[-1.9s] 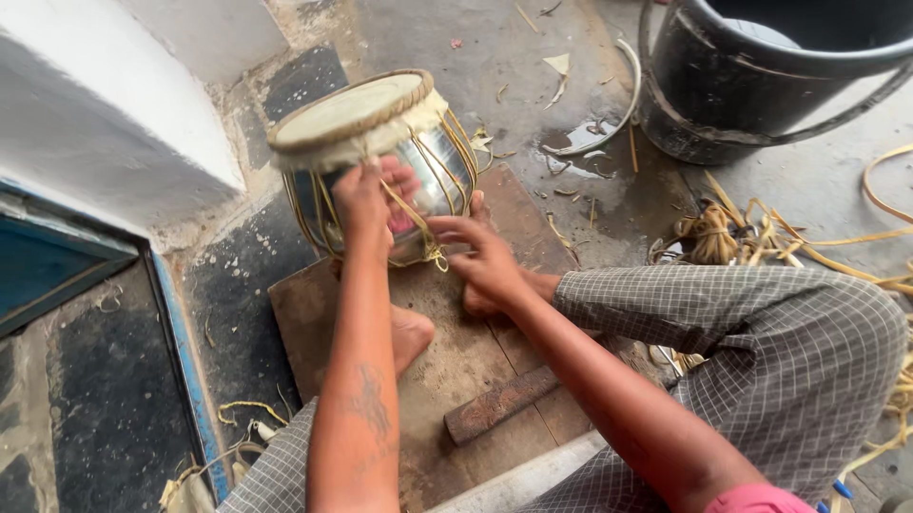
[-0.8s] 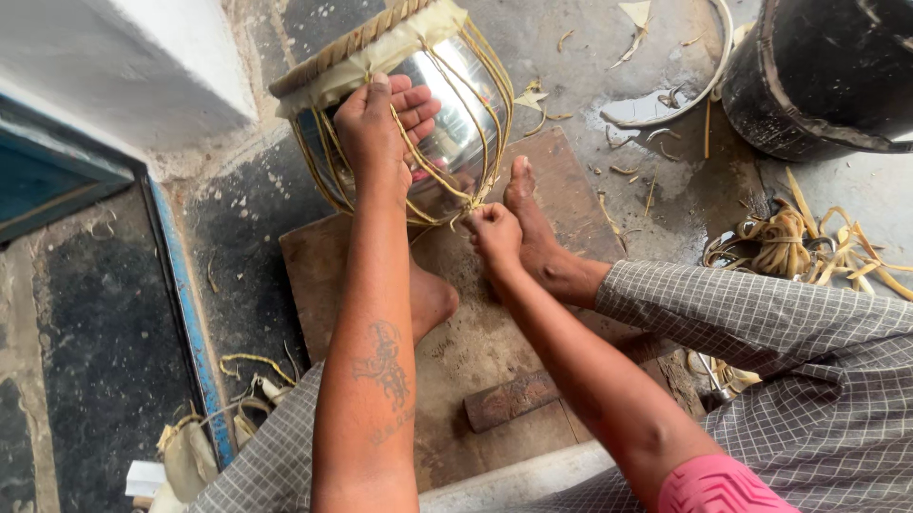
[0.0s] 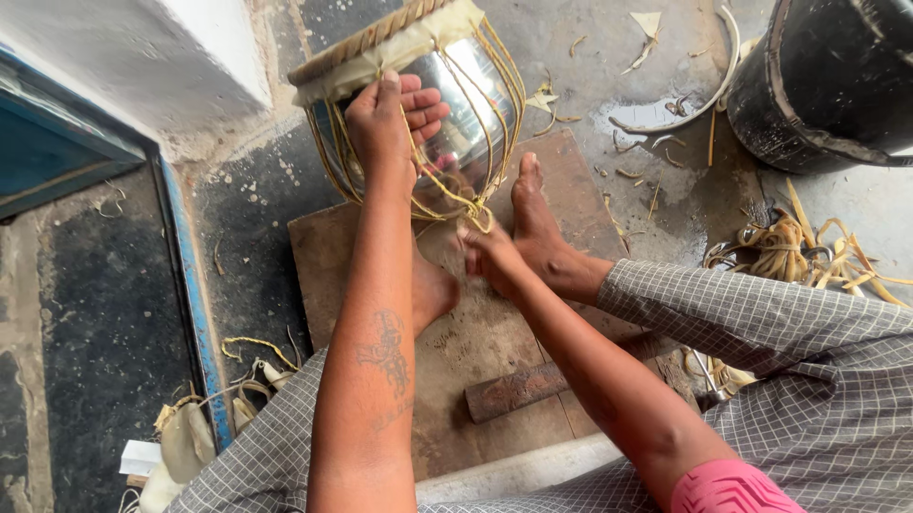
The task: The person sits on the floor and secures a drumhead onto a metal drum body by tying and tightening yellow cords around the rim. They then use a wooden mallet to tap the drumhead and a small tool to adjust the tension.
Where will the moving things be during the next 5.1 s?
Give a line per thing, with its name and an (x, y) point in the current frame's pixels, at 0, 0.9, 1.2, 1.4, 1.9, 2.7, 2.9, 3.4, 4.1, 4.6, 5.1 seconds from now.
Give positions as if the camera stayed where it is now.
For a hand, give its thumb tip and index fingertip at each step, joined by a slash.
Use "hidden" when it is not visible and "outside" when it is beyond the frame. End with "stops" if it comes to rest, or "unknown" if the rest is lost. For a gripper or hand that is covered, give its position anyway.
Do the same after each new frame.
metal drum with skin head: (408, 108) (436, 110) (433, 112) (442, 131) (433, 101) (443, 86) (434, 98) (441, 106) (426, 125) (433, 114) (436, 126)
wooden mallet: (535, 383) (535, 383) (535, 383) (535, 383) (573, 381) (390, 199) (484, 247) (543, 399) stops
yellow lacing cord: (468, 208) (496, 310) (470, 223) (498, 238) (481, 198) (469, 238) (466, 247) (494, 233) (492, 297) (515, 343) (520, 322)
left hand: (385, 74)/(415, 82) (470, 197)/(484, 204) (469, 227)/(483, 227) (474, 227)/(481, 229) (459, 204)/(471, 216) (468, 217)/(470, 212) (460, 218)/(468, 216) (473, 224)/(478, 237) (455, 211)/(449, 211) (474, 225)/(470, 237) (477, 247)/(473, 250)
right hand: (466, 234)/(469, 226) (523, 370)/(527, 369) (498, 244)/(501, 247) (529, 312)/(519, 283) (601, 395)/(572, 352) (476, 264)/(448, 183) (532, 295)/(504, 218) (532, 310)/(515, 288) (506, 329)/(517, 350) (513, 449)/(531, 475) (581, 345)/(572, 308)

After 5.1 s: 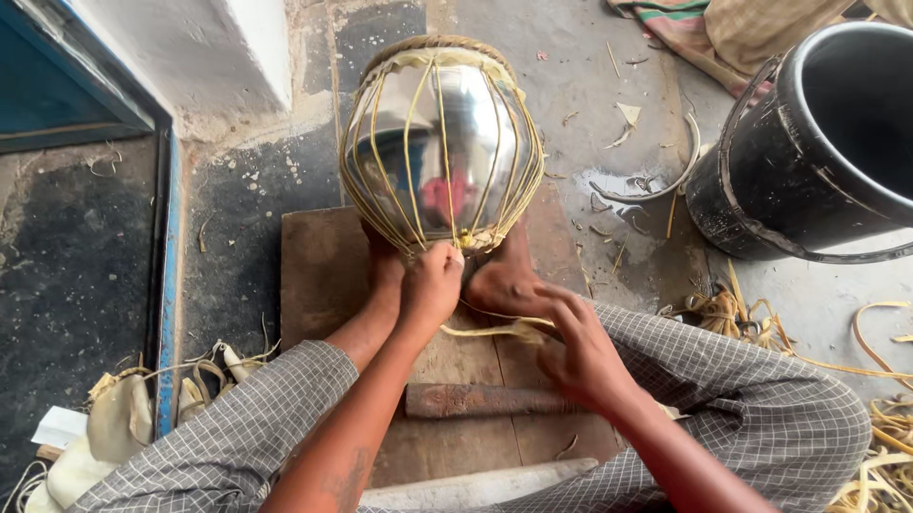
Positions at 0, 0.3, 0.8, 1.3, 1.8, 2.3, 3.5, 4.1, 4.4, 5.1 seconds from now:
metal drum with skin head: (441, 145) (443, 134) (439, 124) (447, 118) (444, 124) (439, 125) (445, 119) (448, 114) (446, 122) (442, 124)
yellow lacing cord: (485, 329) (461, 329) (467, 296) (465, 300) (448, 254) (407, 233) (440, 198) (436, 182) (448, 188) (440, 205)
left hand: (457, 256)/(453, 259) (451, 252)/(445, 254) (438, 212)/(432, 208) (451, 206)/(437, 217) (441, 253)/(436, 251) (455, 252)/(452, 251) (453, 222)/(447, 203) (449, 205)/(446, 197) (455, 195)/(442, 200) (458, 242)/(449, 248)
right hand: (540, 346)/(537, 312) (460, 244)/(451, 227) (450, 223)/(471, 214) (451, 224)/(474, 220) (453, 219)/(472, 206) (452, 221)/(466, 210) (457, 216)/(476, 207) (459, 206)/(473, 201) (458, 212)/(475, 204) (457, 216)/(463, 210)

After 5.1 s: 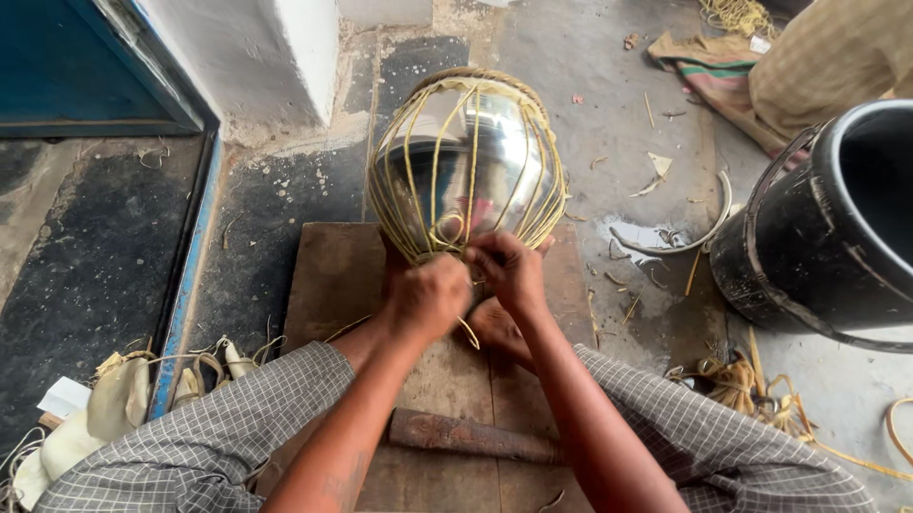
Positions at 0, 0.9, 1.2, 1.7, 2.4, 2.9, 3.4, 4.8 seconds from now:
metal drum with skin head: (466, 164) (468, 176) (478, 177) (486, 216) (470, 224) (469, 222) (477, 190) (468, 180)
wooden mallet: (475, 437) (475, 437) (475, 437) (475, 437) (475, 437) (475, 437) (505, 455) (680, 314)
yellow lacing cord: (454, 239) (477, 287) (469, 298) (425, 282) (630, 341) (490, 340) (469, 272) (567, 285)
left hand: (466, 278)/(457, 282) (500, 138)/(466, 68) (506, 144)/(469, 64) (483, 185)/(472, 174) (500, 236)/(459, 170) (494, 235)/(508, 220) (477, 203)/(481, 185) (521, 276)/(511, 268)
right hand: (469, 252)/(476, 247) (483, 283)/(494, 276) (473, 340)/(476, 336) (375, 331)/(358, 317) (693, 399)/(676, 407) (534, 494)/(519, 480) (549, 464)/(544, 445) (606, 306)/(595, 292)

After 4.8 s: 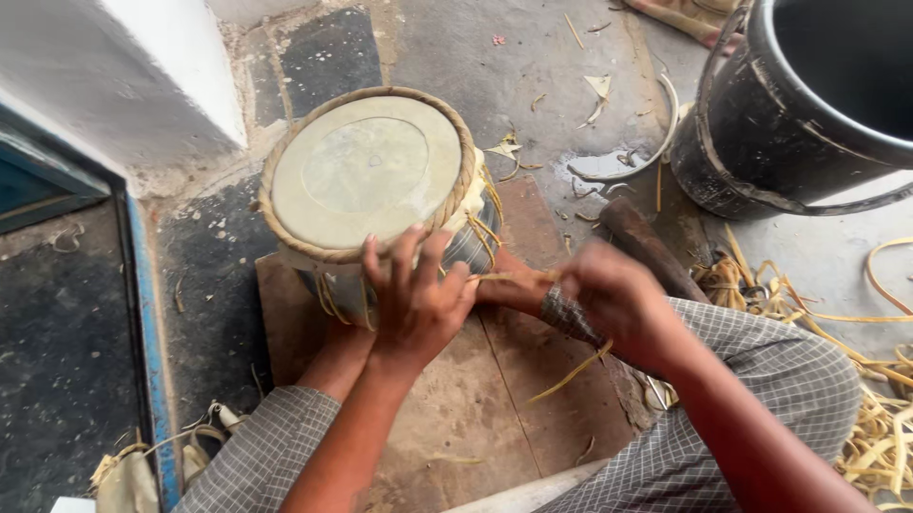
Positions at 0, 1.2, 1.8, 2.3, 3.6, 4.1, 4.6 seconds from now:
metal drum with skin head: (379, 200) (373, 197) (390, 194) (386, 197) (388, 196) (391, 181) (397, 193)
yellow lacing cord: (521, 278) (519, 300) (471, 297) (490, 291) (457, 370) (468, 357) (518, 321)
left hand: (471, 283)/(457, 278) (470, 264)/(461, 260) (453, 272)/(444, 262) (448, 289)/(444, 301) (451, 277)/(442, 268) (456, 248)/(455, 237) (420, 287)/(424, 286)
right hand: (567, 289)/(551, 277) (489, 255)/(492, 239) (491, 362)/(487, 381) (529, 318)/(506, 322) outside (491, 485)/outside (628, 282)/(606, 255)

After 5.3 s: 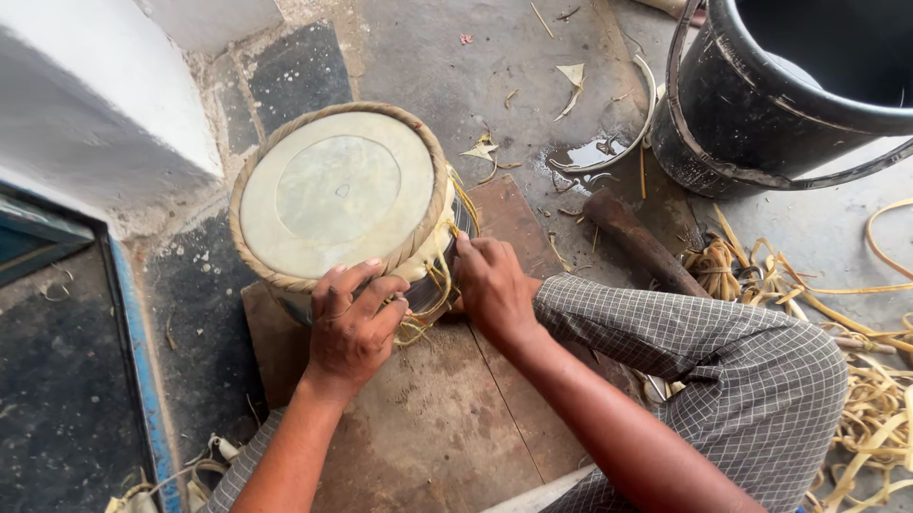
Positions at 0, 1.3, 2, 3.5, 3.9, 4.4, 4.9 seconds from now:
yellow lacing cord: (435, 285) (449, 328) (506, 299) (469, 246) (455, 306) (468, 310) (460, 244)
left hand: (400, 304)/(400, 305) (397, 317)/(395, 306) (440, 284)/(436, 288) (441, 286)/(443, 274) (420, 314)/(418, 295) (428, 289)/(434, 269) (436, 284)/(436, 260)
right hand: (462, 262)/(461, 237) (455, 486)/(462, 446) (580, 301)/(558, 295) (481, 263)/(490, 259) (451, 415)/(465, 388) (511, 328)/(495, 334) (475, 217)/(480, 214)

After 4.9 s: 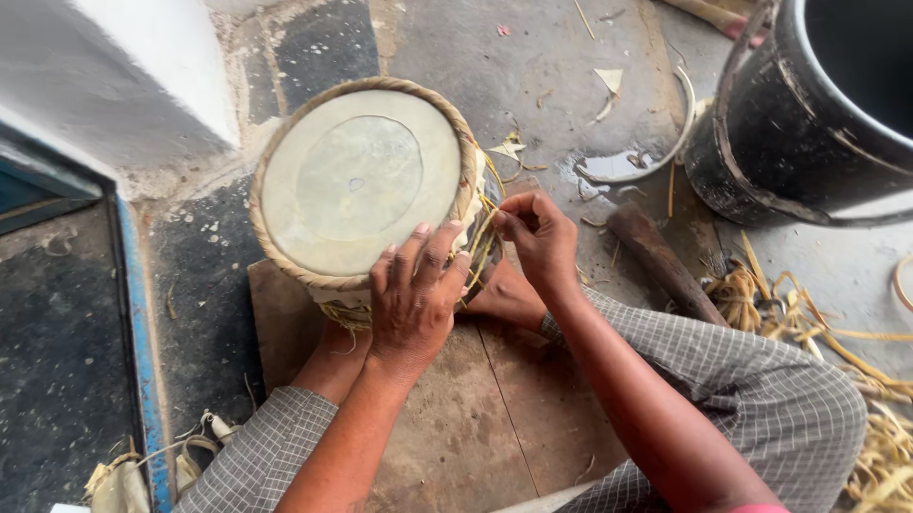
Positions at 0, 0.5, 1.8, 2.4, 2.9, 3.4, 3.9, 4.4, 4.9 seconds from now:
metal drum with skin head: (374, 197) (366, 200) (372, 199) (371, 196) (366, 196) (364, 202) stops
yellow lacing cord: (482, 239) (485, 251) (490, 232) (489, 246) (486, 257) (488, 228) (484, 213) (491, 234) (494, 223)
right hand: (501, 213)/(506, 210) (503, 222)/(508, 215) (499, 235)/(507, 230) (495, 249)/(500, 254) (500, 274)/(507, 278) (492, 224)/(499, 228) (489, 231)/(497, 230) (494, 237)/(502, 229) (509, 233)/(501, 229)

